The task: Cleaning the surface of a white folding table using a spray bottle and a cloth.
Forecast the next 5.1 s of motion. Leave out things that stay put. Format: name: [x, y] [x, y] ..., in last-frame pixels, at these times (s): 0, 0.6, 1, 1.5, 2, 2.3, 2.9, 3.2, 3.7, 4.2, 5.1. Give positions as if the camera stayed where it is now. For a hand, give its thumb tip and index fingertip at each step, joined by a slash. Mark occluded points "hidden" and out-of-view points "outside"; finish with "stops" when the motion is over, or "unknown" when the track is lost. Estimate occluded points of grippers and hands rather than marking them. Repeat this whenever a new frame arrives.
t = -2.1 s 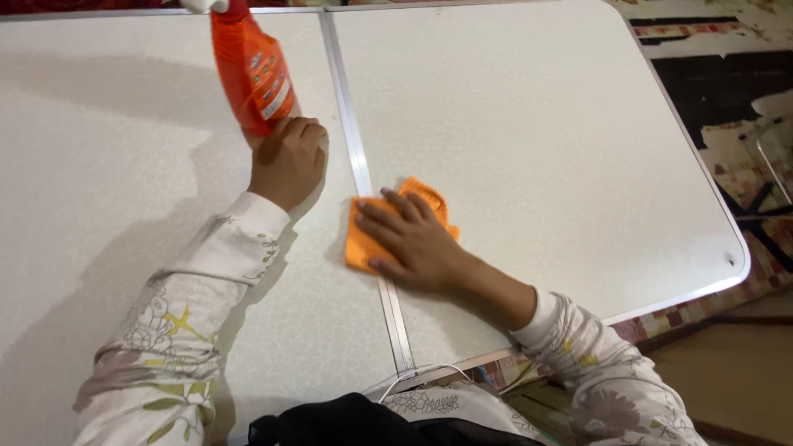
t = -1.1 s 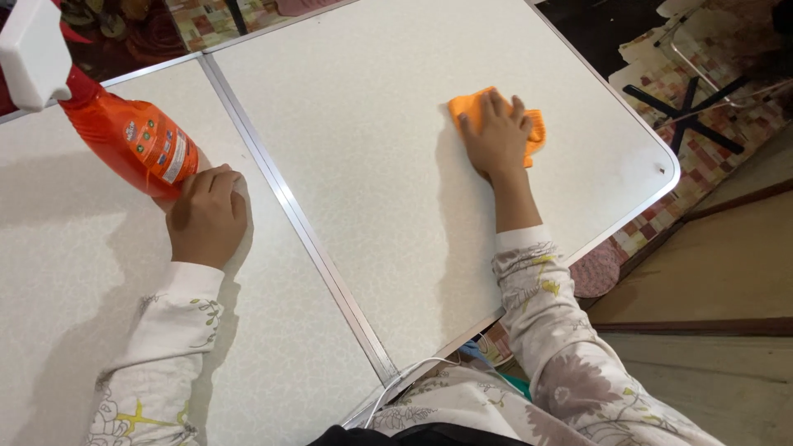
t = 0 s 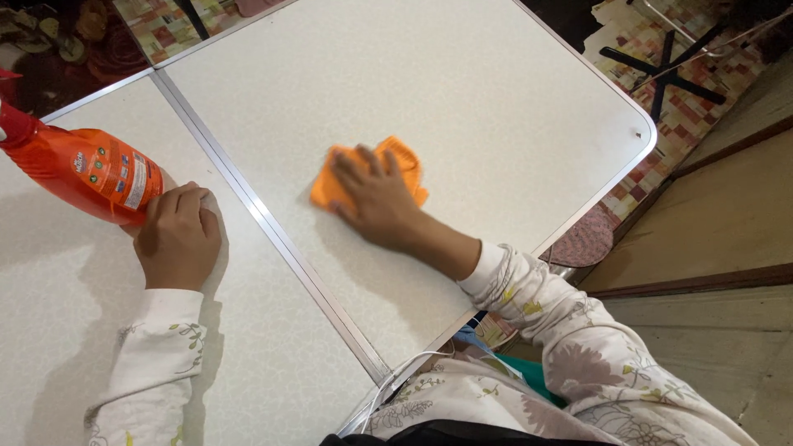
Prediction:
orange cleaning cloth: [369, 180] [372, 230] [469, 136] [573, 96] [594, 109] [580, 123] [479, 184] [428, 225] [356, 289] [291, 259] [227, 157]
left hand: [203, 203]/[205, 197] [206, 206]/[206, 195] [210, 201]/[208, 195] [213, 200]/[209, 196] [213, 200]/[208, 194] [208, 201]/[203, 196] [200, 204]/[200, 196] [196, 206]/[196, 200] [192, 208]/[191, 197] [192, 211]/[189, 198] [185, 205]/[172, 190]
right hand: [332, 203]/[337, 160] [355, 271]/[334, 233] [433, 157]/[434, 119] [539, 93]/[557, 69] [560, 100]/[585, 78] [546, 117]/[569, 92] [444, 200]/[455, 159] [399, 258]/[396, 209] [335, 343]/[312, 294] [263, 309]/[246, 259] [182, 188]/[181, 148]

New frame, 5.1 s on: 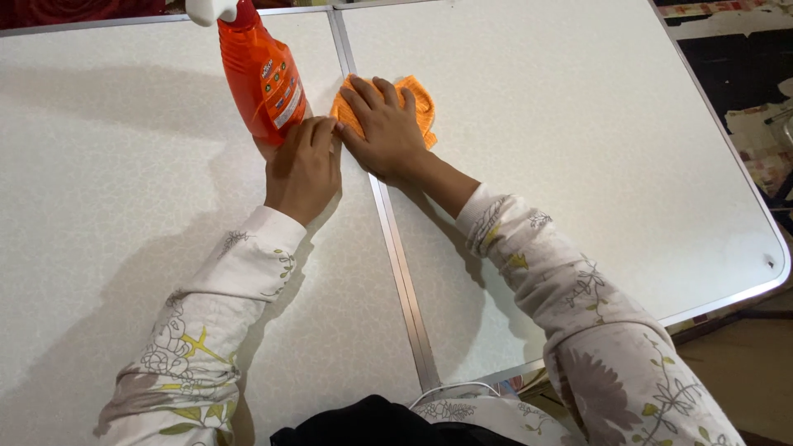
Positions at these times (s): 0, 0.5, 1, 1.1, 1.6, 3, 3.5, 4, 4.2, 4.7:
orange cleaning cloth: [384, 114] [375, 81] [377, 59] [378, 56] [373, 45] [540, 28] [599, 41] [604, 60] [581, 58] [498, 56]
right hand: [337, 127]/[347, 89] [332, 90]/[341, 55] [333, 61]/[348, 25] [334, 58]/[349, 22] [333, 53]/[345, 17] [506, 15]/outside [571, 21]/[596, 5] [579, 31]/[616, 25] [554, 28]/[593, 20] [464, 34]/[499, 14]

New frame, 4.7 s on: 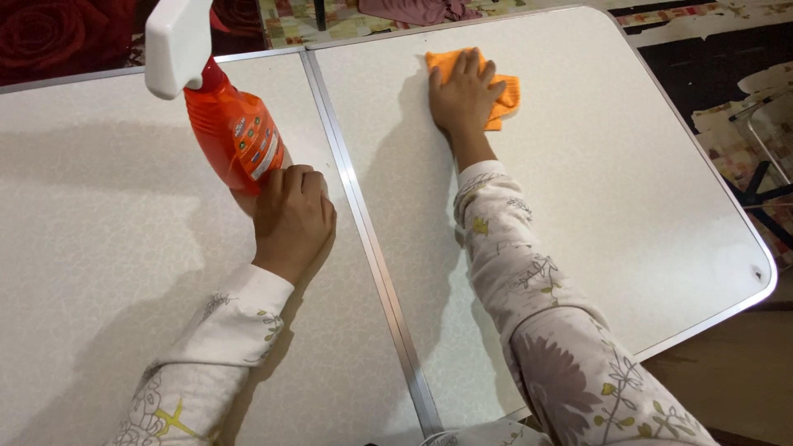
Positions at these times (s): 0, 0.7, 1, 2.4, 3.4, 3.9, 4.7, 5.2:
orange cleaning cloth: [472, 89] [378, 102] [365, 105] [600, 86] [576, 114] [436, 156] [499, 167] [627, 124]
right hand: [438, 71]/[469, 50] [337, 102]/[361, 69] [325, 116]/[342, 77] [566, 77]/[589, 57] [544, 96]/[577, 78] [395, 163]/[415, 127] [463, 182]/[475, 143] [607, 124]/[622, 117]

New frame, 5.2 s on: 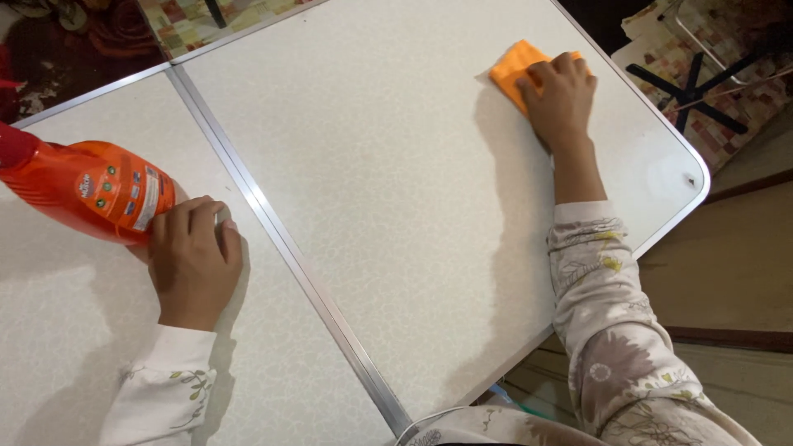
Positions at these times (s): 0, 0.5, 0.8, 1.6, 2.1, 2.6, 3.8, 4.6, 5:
orange cleaning cloth: [539, 78] [610, 92] [569, 103] [331, 258] [420, 148] [588, 108] [418, 165] [408, 200] [531, 144]
right hand: [519, 81]/[533, 71] [588, 78]/[615, 69] [514, 90]/[550, 73] [319, 338]/[300, 266] [382, 192]/[385, 144] [546, 97]/[569, 78] [372, 201]/[387, 152] [381, 209]/[375, 178] [508, 130]/[517, 111]

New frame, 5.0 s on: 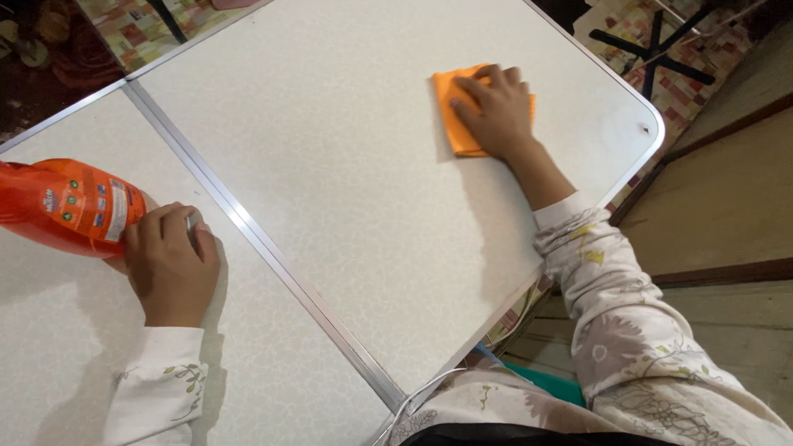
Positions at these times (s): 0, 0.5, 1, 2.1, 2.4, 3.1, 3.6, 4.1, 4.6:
orange cleaning cloth: [481, 111] [594, 98] [607, 116] [402, 257] [368, 289] [278, 248] [236, 193] [216, 148] [198, 118]
right hand: [455, 102]/[462, 81] [572, 82]/[587, 70] [583, 99]/[618, 85] [367, 281]/[370, 231] [335, 319]/[335, 264] [242, 272]/[242, 223] [193, 214]/[198, 167] [169, 164]/[178, 123] [148, 134]/[157, 93]

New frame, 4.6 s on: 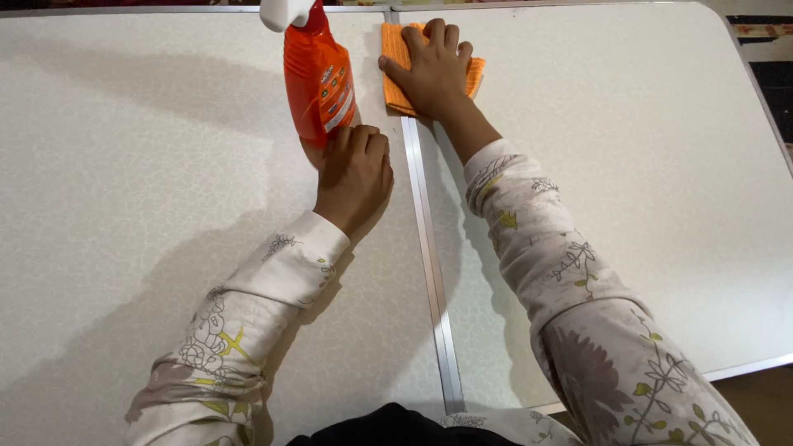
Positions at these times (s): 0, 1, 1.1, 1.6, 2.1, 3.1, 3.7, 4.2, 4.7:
orange cleaning cloth: [426, 71] [425, 54] [423, 60] [413, 104] [416, 105] [448, 191] [454, 224] stops
left hand: [387, 160]/[385, 150] [393, 152]/[389, 122] [392, 154]/[388, 117] [388, 161]/[377, 123] [388, 166]/[378, 138] [388, 199]/[377, 204] [375, 228]/[367, 229] [360, 293]/[355, 290] [344, 359]/[340, 352]
right hand: [382, 62]/[408, 33] [379, 50]/[402, 17] [379, 60]/[401, 25] [386, 126]/[388, 83] [356, 147]/[355, 95] [427, 226]/[413, 207] [427, 273]/[414, 252] [417, 277]/[407, 253] [397, 324]/[385, 300]

